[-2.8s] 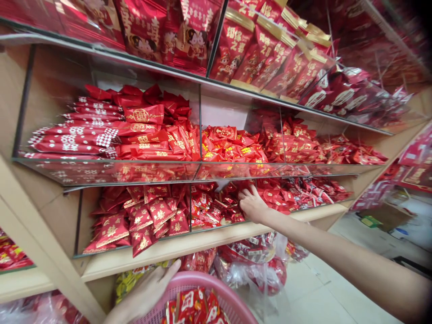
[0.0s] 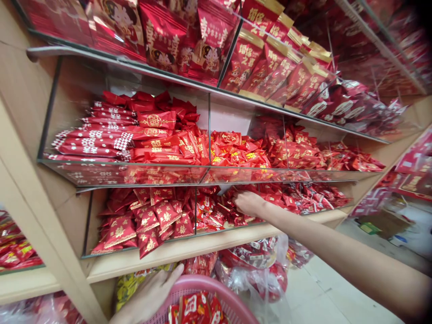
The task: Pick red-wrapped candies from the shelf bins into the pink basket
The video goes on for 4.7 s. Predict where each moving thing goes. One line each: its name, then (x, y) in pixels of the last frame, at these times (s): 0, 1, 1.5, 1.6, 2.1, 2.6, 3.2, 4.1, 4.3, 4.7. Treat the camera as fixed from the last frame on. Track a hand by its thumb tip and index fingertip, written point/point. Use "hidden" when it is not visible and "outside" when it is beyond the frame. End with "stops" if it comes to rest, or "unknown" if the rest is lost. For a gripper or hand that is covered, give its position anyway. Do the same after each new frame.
pink plastic basket: (199, 304) (199, 302) (198, 298) (199, 299) (199, 300) (200, 301) (200, 301) outside outside outside
red candy packet with white label: hidden hidden hidden hidden hidden hidden hidden (250, 220) (253, 265) (226, 303)
right hand: (237, 206)/(238, 205) (231, 185)/(227, 188) unknown

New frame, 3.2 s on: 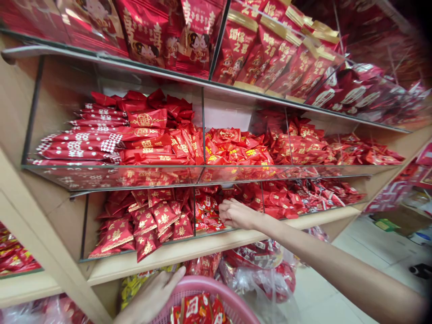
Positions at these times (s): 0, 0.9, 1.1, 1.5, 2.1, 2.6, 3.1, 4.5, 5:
pink plastic basket: (200, 305) outside outside outside outside outside outside outside outside
red candy packet with white label: hidden (251, 221) (255, 269) (226, 310) hidden hidden hidden hidden hidden
red candy packet with white label: hidden hidden hidden hidden hidden hidden hidden (220, 236) (171, 322)
left hand: (182, 269)/(178, 291) (184, 270)/(171, 299) (185, 272)/(167, 297) (185, 271)/(169, 297) (185, 270)/(167, 298) (185, 270)/(167, 296) (183, 271)/(173, 299) (182, 269)/(172, 300) (174, 259)/(181, 291)
right hand: (225, 223)/(226, 225) (257, 222)/(258, 223) (257, 264)/(251, 255) (229, 317)/(219, 298) outside outside outside (228, 223)/(227, 230) (176, 314)/(168, 310)

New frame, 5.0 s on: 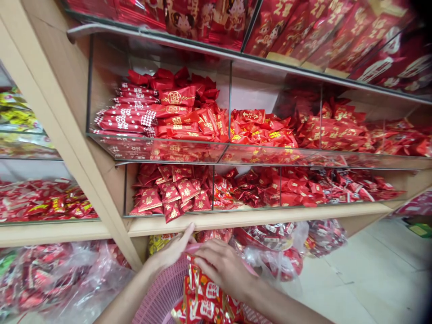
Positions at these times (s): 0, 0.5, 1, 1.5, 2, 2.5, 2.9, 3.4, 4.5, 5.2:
pink plastic basket: (201, 291) (199, 295) (204, 289) (207, 273) (211, 263) (213, 266) (211, 271) (202, 295) (211, 266) (211, 266)
red candy packet with white label: hidden hidden hidden hidden hidden hidden (237, 189) (192, 271) hidden hidden
right hand: (197, 262)/(191, 259) (182, 292)/(188, 291) (177, 313)/(190, 308) (224, 203)/(221, 204) (220, 193)/(223, 192) (225, 186)/(226, 190) (249, 192)/(252, 199) (196, 261)/(200, 263) (221, 167)/(217, 171) (227, 180)/(223, 179)

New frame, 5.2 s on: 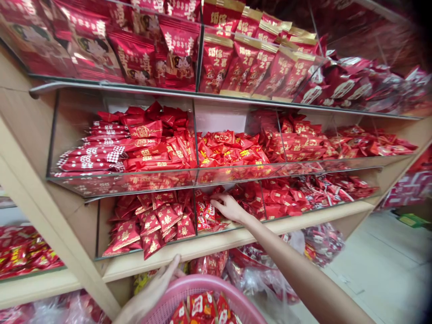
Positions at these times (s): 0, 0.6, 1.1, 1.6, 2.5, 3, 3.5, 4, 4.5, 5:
pink plastic basket: (201, 305) (198, 310) outside outside outside outside outside outside outside outside
red candy packet with white label: hidden (217, 212) (212, 258) (190, 315) hidden hidden hidden hidden hidden hidden
red candy packet with white label: hidden hidden hidden hidden hidden (220, 215) (212, 257) (221, 296) (204, 297) (201, 307)
right hand: (212, 201)/(208, 200) (215, 202)/(217, 205) (216, 236)/(219, 240) (194, 285)/(203, 294) (224, 228)/(221, 224) (223, 209)/(225, 215) (215, 243)/(217, 250) (203, 283)/(207, 280) (192, 298)/(190, 292) (195, 297)/(190, 287)

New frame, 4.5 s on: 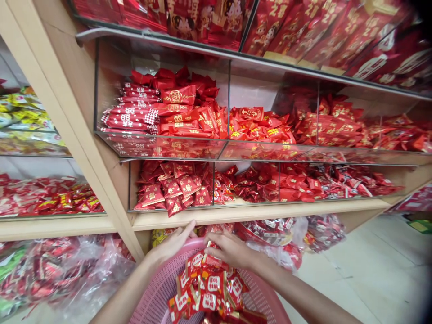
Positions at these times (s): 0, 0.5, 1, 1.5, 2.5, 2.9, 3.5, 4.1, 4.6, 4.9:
pink plastic basket: (208, 289) (208, 278) (212, 269) (212, 269) (210, 277) (209, 284) (208, 293) (206, 294) (204, 298) (205, 297)
red candy packet with white label: hidden hidden hidden hidden (246, 209) (234, 244) (219, 257) stops
right hand: (206, 251)/(204, 247) (208, 251)/(203, 244) (228, 213)/(220, 211) (218, 200)/(232, 203) (262, 208)/(263, 212) (267, 264)/(249, 259) (260, 272)/(260, 283) (244, 274)/(240, 276) (244, 286)/(237, 286) (262, 284)/(252, 277)

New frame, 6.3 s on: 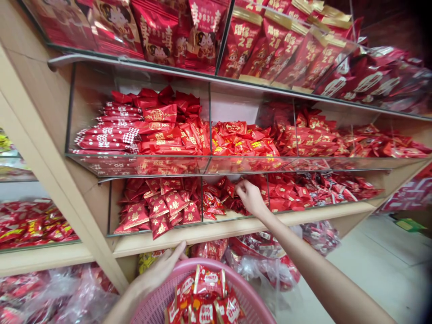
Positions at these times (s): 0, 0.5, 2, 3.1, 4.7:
pink plastic basket: (203, 298) (202, 310) outside outside (200, 284)
red candy packet with white label: (240, 185) (226, 243) (196, 279) (191, 288) hidden
left hand: (185, 242)/(189, 265) (186, 245)/(191, 264) (189, 283)/(189, 299) (183, 291)/(183, 297) (196, 262)/(198, 254)
right hand: (237, 187)/(236, 192) (243, 233)/(247, 242) (231, 260)/(228, 277) (263, 292)/(253, 280) (199, 179)/(198, 180)

